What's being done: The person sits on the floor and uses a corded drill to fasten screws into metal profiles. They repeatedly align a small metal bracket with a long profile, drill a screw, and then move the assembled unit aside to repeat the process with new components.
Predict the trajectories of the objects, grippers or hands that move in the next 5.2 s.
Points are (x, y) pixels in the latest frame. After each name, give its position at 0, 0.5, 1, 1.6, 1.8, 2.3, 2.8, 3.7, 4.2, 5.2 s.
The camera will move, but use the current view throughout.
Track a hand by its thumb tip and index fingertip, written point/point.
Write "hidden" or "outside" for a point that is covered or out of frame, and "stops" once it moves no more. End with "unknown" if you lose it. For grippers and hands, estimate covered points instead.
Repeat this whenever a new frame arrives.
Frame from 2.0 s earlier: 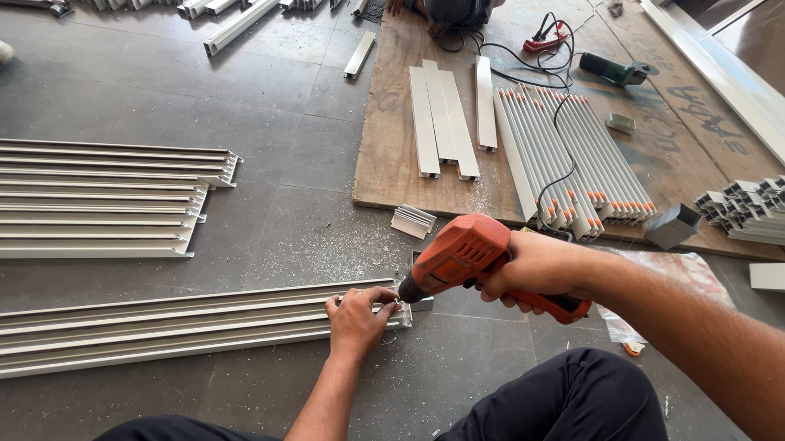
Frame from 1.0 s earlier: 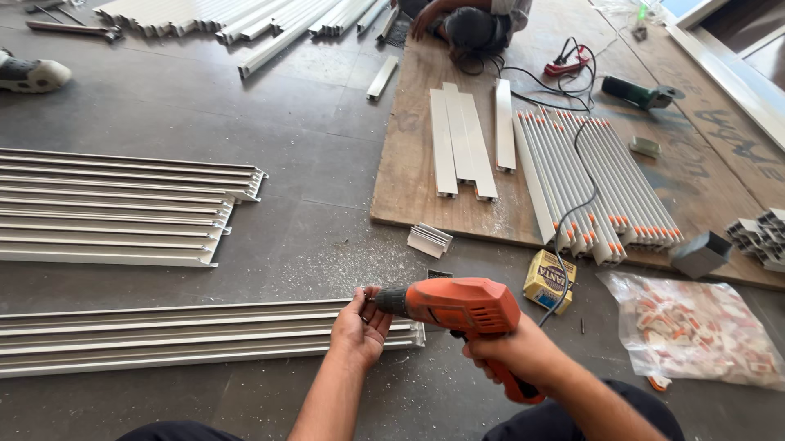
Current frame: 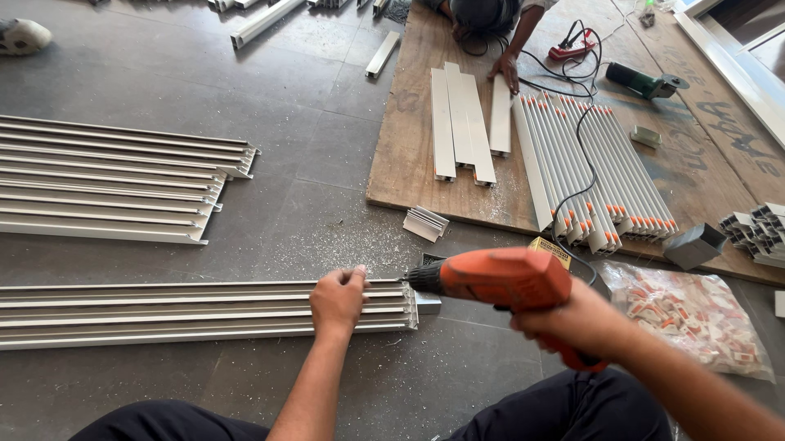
orange corded drill: (505, 279) (476, 280) (461, 279) (452, 289) (453, 285) (440, 286) stops
long ribbed metal profile: (206, 312) (245, 308) (245, 309) (239, 311) (239, 313) (238, 312) (243, 311) stops
left hand: (363, 271)/(362, 282) (432, 335)/(397, 273) (425, 331)/(398, 279) (422, 340)/(396, 280) stops
right hand: (514, 323)/(506, 292) (501, 319)/(503, 311) (491, 314)/(492, 311) (483, 319)/(485, 302) (481, 312)/(477, 295) (472, 308)/(481, 301) (471, 303)/(481, 296) stops

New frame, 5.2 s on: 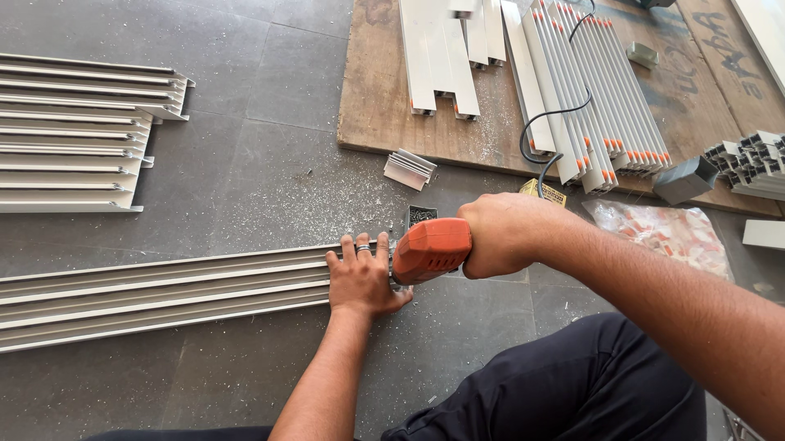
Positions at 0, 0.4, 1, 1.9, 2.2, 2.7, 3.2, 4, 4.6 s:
right hand: (479, 268)/(484, 258) (482, 270)/(487, 257) (482, 273)/(487, 263) (483, 272)/(485, 261) (481, 268)/(482, 254) (473, 283)/(497, 270) (468, 281)/(458, 241) (478, 267)/(483, 259) (484, 269)/(492, 268)

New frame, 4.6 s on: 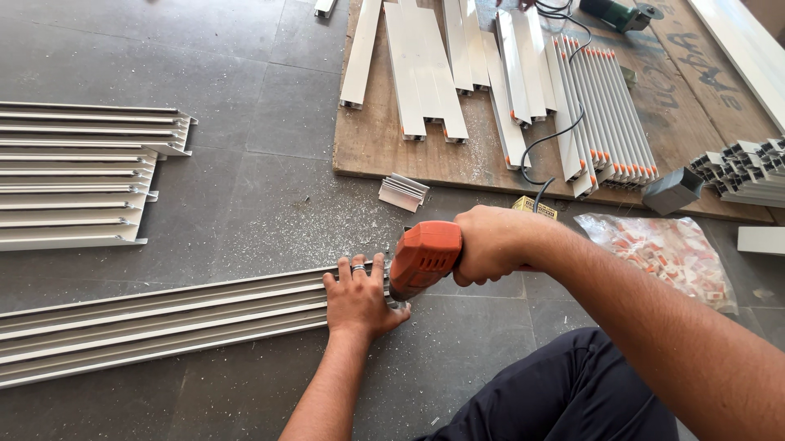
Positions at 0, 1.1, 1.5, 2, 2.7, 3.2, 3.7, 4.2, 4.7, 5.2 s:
orange corded drill: (426, 257) (431, 254) (426, 260) (424, 260) (416, 263) (464, 236) (488, 245) (469, 249) (475, 247) (487, 258)
long ribbed metal profile: (196, 320) (200, 321) (202, 319) (203, 319) (199, 318) (198, 315) (190, 323) (138, 315) (98, 312) (47, 328)
left hand: (405, 314)/(375, 255) (404, 312)/(375, 253) (404, 312)/(375, 254) (401, 311)/(372, 253) (399, 311)/(371, 251) (400, 306)/(367, 248) (374, 308)/(343, 252) (287, 290)/(235, 268) (252, 275)/(196, 269) (167, 304)/(132, 355)
right hand: (468, 280)/(476, 279) (465, 285)/(459, 274) (470, 284)/(477, 281) (469, 280)/(469, 268) (462, 280)/(462, 267) (494, 271)/(485, 245) (510, 250)/(504, 235) (495, 256)/(485, 233) (482, 266)/(481, 229) (367, 316)/(350, 249)

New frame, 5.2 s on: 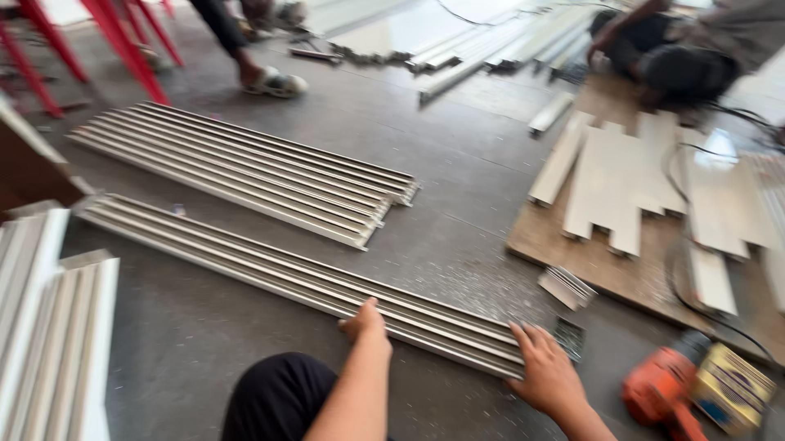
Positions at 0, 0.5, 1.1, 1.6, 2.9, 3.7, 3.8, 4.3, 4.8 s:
long ribbed metal profile: (300, 284) (340, 285) (330, 259) outside hidden (59, 270) stops
long ribbed metal profile: (215, 186) (215, 186) (215, 186) (215, 186) (215, 186) (177, 169) (201, 182) (270, 242) (267, 250)
left hand: (365, 300)/(330, 325) (357, 283)/(361, 297) (296, 251)/(304, 269) outside (211, 264)/(216, 271) (323, 240)/(320, 246) (320, 234)/(312, 238) (125, 412)/(120, 388) (76, 418)/(86, 389)
right hand: (506, 384)/(511, 316) (523, 369)/(529, 314) (535, 311)/(542, 265) (411, 291)/(424, 156) (366, 273)/(370, 271) (354, 293)/(360, 285) (391, 307)/(394, 306) (454, 348)/(459, 341) (454, 364)/(466, 357)

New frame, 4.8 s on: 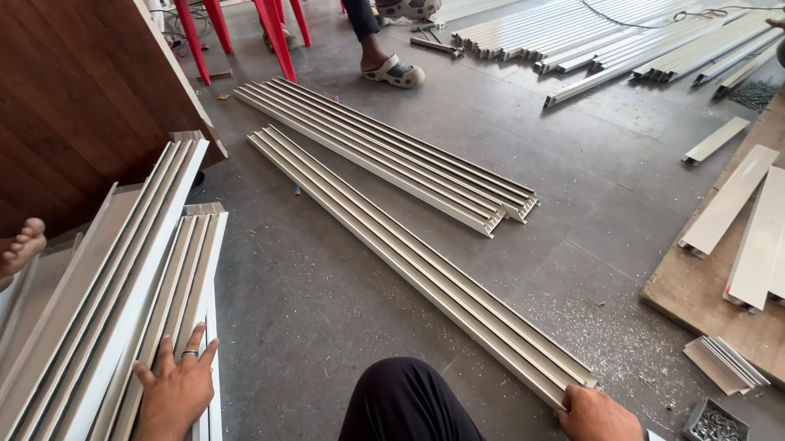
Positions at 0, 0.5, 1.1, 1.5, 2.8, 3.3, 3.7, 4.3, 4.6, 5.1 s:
long ribbed metal profile: (405, 257) (411, 246) (512, 294) (498, 289) (509, 302) (509, 322) (492, 312) (520, 326) (530, 334) (549, 351)
small metal bracket: hidden hidden hidden hidden (717, 348) outside outside (674, 439) outside outside
left hand: (206, 367)/(214, 342) (428, 293)/(422, 259) (524, 393)/(563, 355) (523, 389)/(563, 354) (552, 426)/(569, 355) (550, 416)/(555, 345) (534, 410)/(566, 346) (572, 432)/(594, 363) (579, 433)/(601, 363) outside/(605, 375)
right hand: (559, 414)/(572, 410) (591, 428)/(588, 431) (569, 429)/(579, 431) (574, 430)/(580, 430) (746, 369)/(755, 371) outside outside outside outside outside

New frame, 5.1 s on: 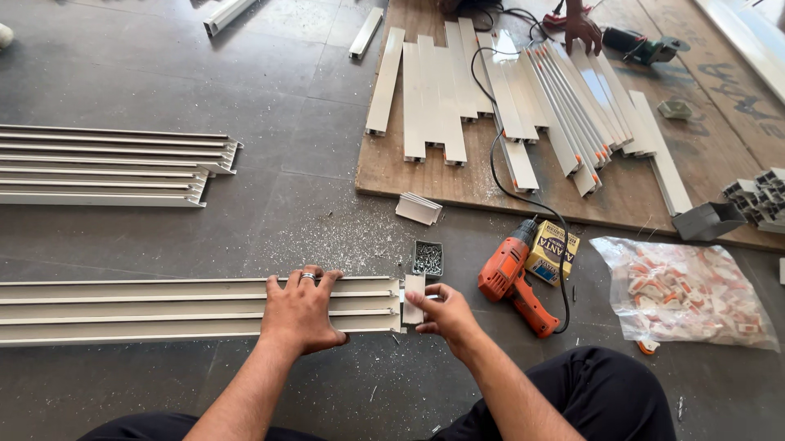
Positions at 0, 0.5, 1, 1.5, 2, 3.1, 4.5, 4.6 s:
orange corded drill: (507, 269) (507, 269) (507, 269) (507, 269) (507, 269) (507, 269) (504, 300) (509, 312)
long ribbed metal profile: (200, 309) (213, 305) (217, 305) (228, 305) (230, 307) (240, 323) (244, 325) (247, 324)
left hand: (341, 339)/(335, 272) (342, 340)/(336, 272) (350, 332)/(342, 267) (406, 335)/(393, 264) (407, 334)/(401, 273) (412, 328)/(396, 271) (418, 334)/(398, 274) (417, 333)/(398, 274)
right hand: (408, 292)/(417, 293) (389, 304)/(400, 304) (405, 309)/(409, 293) (418, 312)/(416, 291) (415, 311)/(414, 292) (416, 258)/(419, 255) (486, 259)/(486, 258) (481, 267)/(482, 265)

